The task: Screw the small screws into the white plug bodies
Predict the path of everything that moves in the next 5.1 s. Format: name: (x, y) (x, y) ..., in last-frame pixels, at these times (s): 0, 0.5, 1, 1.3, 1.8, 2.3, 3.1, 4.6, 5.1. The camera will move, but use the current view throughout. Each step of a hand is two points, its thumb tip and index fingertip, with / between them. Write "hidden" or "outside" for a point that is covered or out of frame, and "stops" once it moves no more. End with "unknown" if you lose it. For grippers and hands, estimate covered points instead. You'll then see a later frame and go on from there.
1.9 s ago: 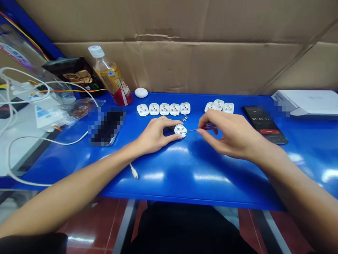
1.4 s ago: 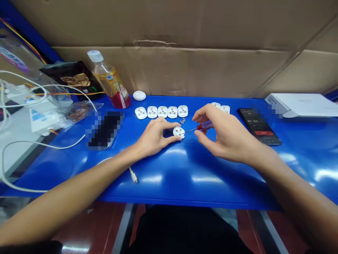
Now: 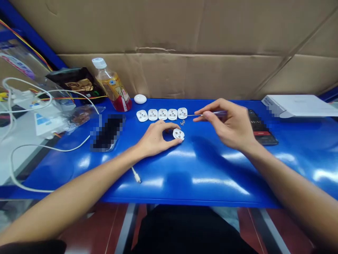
screwdriver with purple handle: (208, 114) (194, 123) (197, 122) (196, 123) (197, 127) (202, 128) stops
small metal screw: hidden hidden hidden (175, 120) (175, 123) (178, 127) (180, 129) (183, 133) (182, 134)
left hand: (183, 141)/(182, 131) (181, 142)/(184, 127) (175, 125)/(174, 118) (176, 124)/(176, 120) (175, 125)/(175, 124) (178, 128)/(177, 126) (182, 138)/(180, 122) (181, 142)/(182, 130) (181, 142)/(182, 130)
right hand: (202, 113)/(200, 115) (189, 126)/(183, 126) (197, 126)/(188, 125) (200, 129)/(191, 127) (201, 131)/(191, 128) (202, 134)/(196, 130) (205, 129)/(198, 127) (201, 133)/(197, 130) (201, 134)/(198, 126)

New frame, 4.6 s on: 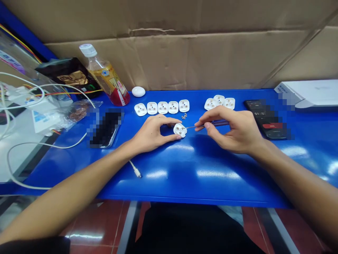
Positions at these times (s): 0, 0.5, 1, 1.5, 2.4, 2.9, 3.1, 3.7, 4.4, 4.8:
right hand: (205, 127)/(200, 124) (205, 128)/(201, 120) (203, 117)/(209, 119) (205, 120)/(207, 120) (206, 134)/(199, 133) (205, 126)/(203, 121) (205, 122)/(204, 119) (203, 122)/(203, 116) stops

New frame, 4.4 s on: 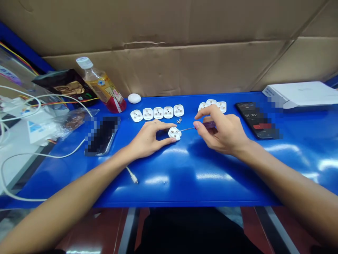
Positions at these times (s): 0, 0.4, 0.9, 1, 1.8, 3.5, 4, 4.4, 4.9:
screwdriver with purple handle: (201, 126) (200, 126) (200, 126) (199, 127) (199, 127) (199, 114) (199, 113) (211, 105) (244, 83)
white plug body: (175, 133) (175, 133) (175, 134) (175, 133) (175, 134) (176, 129) (176, 129) (176, 129) (189, 123)
right hand: (197, 125)/(196, 119) (196, 126)/(195, 119) (197, 127)/(195, 121) (196, 126)/(196, 120) (195, 127)/(194, 121) (199, 115)/(197, 115) (200, 115)/(198, 114) (211, 105)/(210, 104) (242, 82)/(239, 85)

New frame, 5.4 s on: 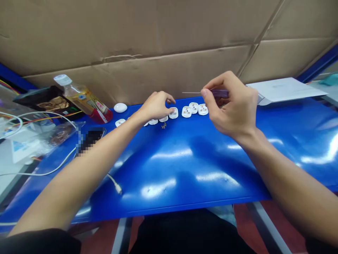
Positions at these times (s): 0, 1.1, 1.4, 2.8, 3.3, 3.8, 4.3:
screwdriver with purple handle: (206, 93) (178, 121) (177, 122) (173, 126) (173, 128) (174, 128) (175, 130)
white plug body: (173, 113) (167, 116) stops
white plug body: (186, 111) (155, 140) (156, 143) (157, 139) stops
small metal screw: hidden hidden hidden (150, 129) (151, 130) (151, 131) (155, 134)
left hand: (175, 110)/(177, 105) (155, 140)/(156, 137) (154, 145)/(153, 135) (154, 131)/(155, 127) (154, 133)/(154, 130) (155, 133)/(155, 130) (155, 136)/(158, 133)
right hand: (205, 91)/(205, 94) (175, 123)/(176, 123) (175, 124)/(175, 124) (173, 129)/(171, 128) (173, 130)/(171, 128) (173, 130)/(171, 129) (176, 134)/(173, 135)

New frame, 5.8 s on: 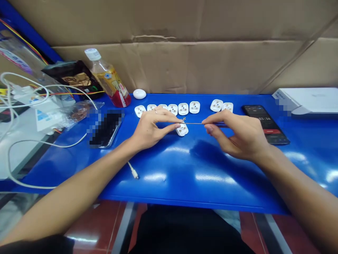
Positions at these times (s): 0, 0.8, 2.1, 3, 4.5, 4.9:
left hand: (183, 126)/(185, 124) (183, 137)/(186, 121) (184, 138)/(186, 122) (186, 141)/(188, 126) stops
right hand: (207, 127)/(201, 129) (207, 128)/(203, 128) (205, 127)/(202, 122) (205, 123)/(204, 119) (203, 125)/(201, 116) (204, 123)/(204, 118)

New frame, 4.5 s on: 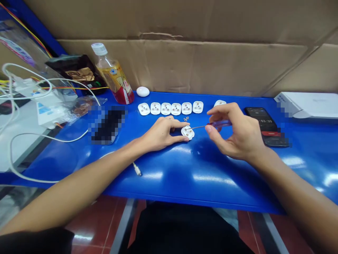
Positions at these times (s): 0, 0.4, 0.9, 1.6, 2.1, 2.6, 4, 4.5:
white plug body: (187, 133) (188, 133) (186, 131) (185, 133) (185, 134) (180, 129) stops
left hand: (190, 140)/(192, 127) (190, 141)/(192, 128) (188, 140)/(190, 126) (188, 141)/(187, 128) (189, 142)/(187, 129) (183, 136)/(180, 126) (185, 124)/(184, 122) (184, 126)/(184, 127)
right hand: (207, 125)/(206, 116) (208, 123)/(208, 118) (208, 124)/(209, 123) (209, 123)/(210, 125) (203, 127)/(207, 131) (205, 122)/(205, 123) (208, 127)/(204, 128) (206, 130)/(204, 131)

